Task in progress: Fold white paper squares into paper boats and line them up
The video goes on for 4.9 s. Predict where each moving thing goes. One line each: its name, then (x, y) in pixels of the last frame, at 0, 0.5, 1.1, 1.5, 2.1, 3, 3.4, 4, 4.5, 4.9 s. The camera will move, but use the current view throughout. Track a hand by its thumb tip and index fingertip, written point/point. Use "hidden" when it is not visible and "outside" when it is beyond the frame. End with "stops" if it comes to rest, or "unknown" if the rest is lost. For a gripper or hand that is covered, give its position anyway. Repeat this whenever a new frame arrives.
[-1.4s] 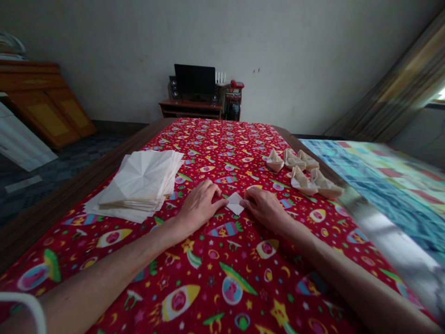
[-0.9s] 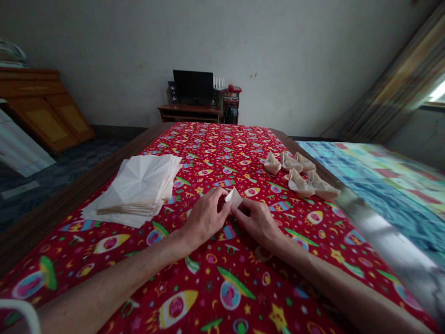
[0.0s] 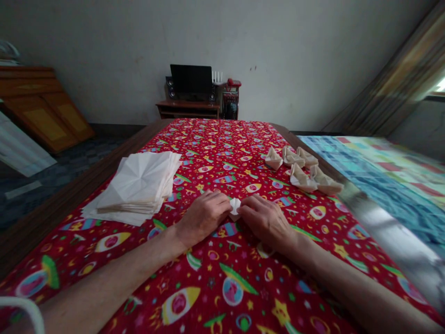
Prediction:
left hand: (232, 211)/(228, 213) (235, 218)/(231, 216) (235, 217)/(229, 219) (231, 210)/(229, 214) (229, 208)/(225, 209) (235, 204)/(223, 209) (233, 206)/(223, 208) (230, 206)/(222, 206) (228, 196)/(225, 202) (230, 196)/(230, 200)
right hand: (242, 214)/(242, 217) (240, 220)/(240, 221) (240, 218)/(242, 226) (244, 212)/(245, 215) (244, 206)/(247, 211) (239, 204)/(250, 209) (239, 207)/(248, 208) (244, 208)/(250, 210) (246, 209)/(250, 210) (244, 211)/(247, 215)

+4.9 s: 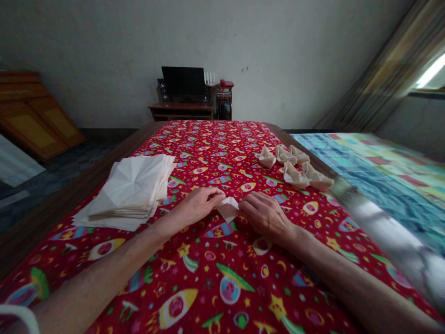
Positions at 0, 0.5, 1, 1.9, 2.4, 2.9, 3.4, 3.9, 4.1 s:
white folded paper boat: (228, 209) (235, 210) (236, 209) (236, 201) (240, 202) (233, 203) (232, 202) (233, 194) (230, 199)
left hand: (225, 196)/(225, 200) (233, 203)/(233, 207) (231, 195)/(232, 200) (219, 200)/(234, 190) (236, 224)/(242, 205) (224, 224)/(230, 207) (219, 208)/(224, 197) (219, 194)/(215, 187) (226, 194)/(226, 194)
right hand: (239, 210)/(242, 214) (241, 202)/(240, 205) (242, 202)/(242, 207) (254, 195)/(255, 200) (255, 198)/(254, 200) (244, 229)/(237, 206) (249, 206)/(245, 199) (251, 203)/(252, 206) (247, 212)/(247, 220)

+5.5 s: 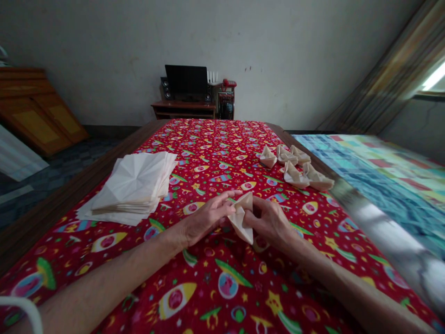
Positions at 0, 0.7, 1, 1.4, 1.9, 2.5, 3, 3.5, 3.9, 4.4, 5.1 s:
white folded paper boat: (242, 217) (242, 215) (253, 207) (299, 164) (297, 172) (295, 173) (293, 172) (291, 170) (296, 173) stops
creased white paper square: (134, 178) (134, 178) (134, 178) (134, 178) (134, 178) (134, 178) (134, 178) (134, 178) (134, 178) (133, 176) (203, 186)
left hand: (239, 208)/(243, 195) (241, 205)/(244, 195) (237, 201)/(241, 194) (236, 212)/(243, 206) (236, 214)/(244, 212) (235, 214)/(244, 213) (235, 216)/(243, 213) (232, 215)/(244, 214) (175, 185)/(180, 179) (149, 191)/(151, 185) (209, 211)/(209, 213)
right hand: (245, 213)/(248, 219) (247, 213)/(243, 216) (256, 203)/(251, 205) (306, 162)/(303, 162) (308, 163)/(305, 169) (292, 156)/(291, 153) (288, 165)/(291, 171) (288, 174)/(289, 179) (261, 202)/(262, 208) stops

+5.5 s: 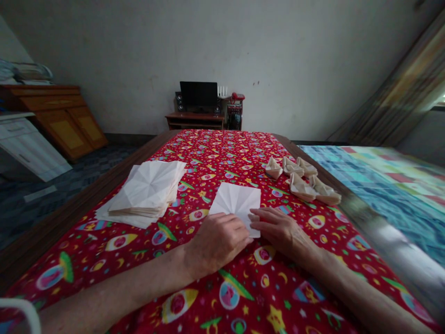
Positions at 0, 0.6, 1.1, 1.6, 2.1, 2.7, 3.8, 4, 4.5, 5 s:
left hand: (252, 240)/(247, 239) (213, 246)/(226, 217) (217, 220)/(216, 227) (219, 209)/(216, 212) (219, 203)/(218, 191) unknown
right hand: (260, 230)/(249, 228) (270, 226)/(255, 226) (269, 227)/(267, 235) (263, 214)/(269, 225) (262, 214)/(269, 224) (262, 211)/(269, 221) (264, 210)/(268, 219) (263, 215)/(260, 215) (254, 256)/(248, 221) (261, 247)/(256, 225)

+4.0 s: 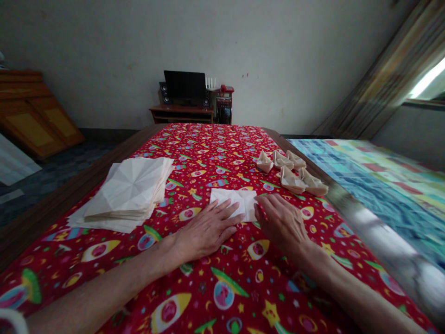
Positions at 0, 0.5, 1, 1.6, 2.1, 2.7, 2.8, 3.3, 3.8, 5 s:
creased white paper square: (234, 205) (234, 203) (233, 205) (234, 204) (234, 202) (231, 204) (234, 213) (232, 219) (233, 209) (234, 210)
left hand: (235, 230)/(245, 219) (231, 232)/(243, 219) (213, 231)/(223, 221) (222, 210)/(225, 194) (212, 200)/(224, 196) (219, 210)/(226, 208) (219, 219)/(226, 218) (218, 229)/(225, 226) (219, 212)/(218, 207) (238, 239)/(247, 220)
right hand: (256, 209)/(252, 209) (248, 252)/(241, 217) (254, 242)/(249, 220) (248, 211)/(246, 197) (235, 221)/(231, 222) (251, 213)/(245, 210) (251, 219)/(247, 216) (257, 231)/(249, 234) (249, 217)/(257, 230) (248, 214)/(257, 226)

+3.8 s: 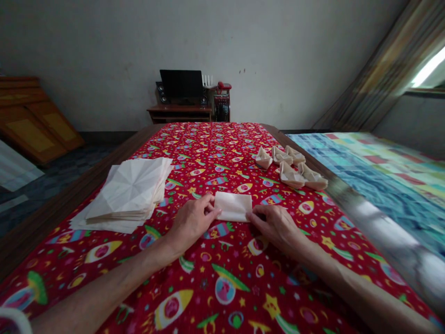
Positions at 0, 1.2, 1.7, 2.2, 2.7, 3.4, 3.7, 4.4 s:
left hand: (219, 210)/(218, 205) (239, 236)/(247, 217) (238, 234)/(244, 217) (224, 233)/(231, 217) (228, 228)/(234, 209) (218, 208)/(218, 214) (215, 206)/(225, 195) (226, 224)/(235, 220)
right hand: (249, 214)/(257, 227) (248, 211)/(257, 223) (244, 254)/(238, 222) (247, 237)/(243, 217) (244, 227)/(241, 208) (253, 217)/(259, 217) (247, 217)/(254, 219) (249, 227)/(251, 232)

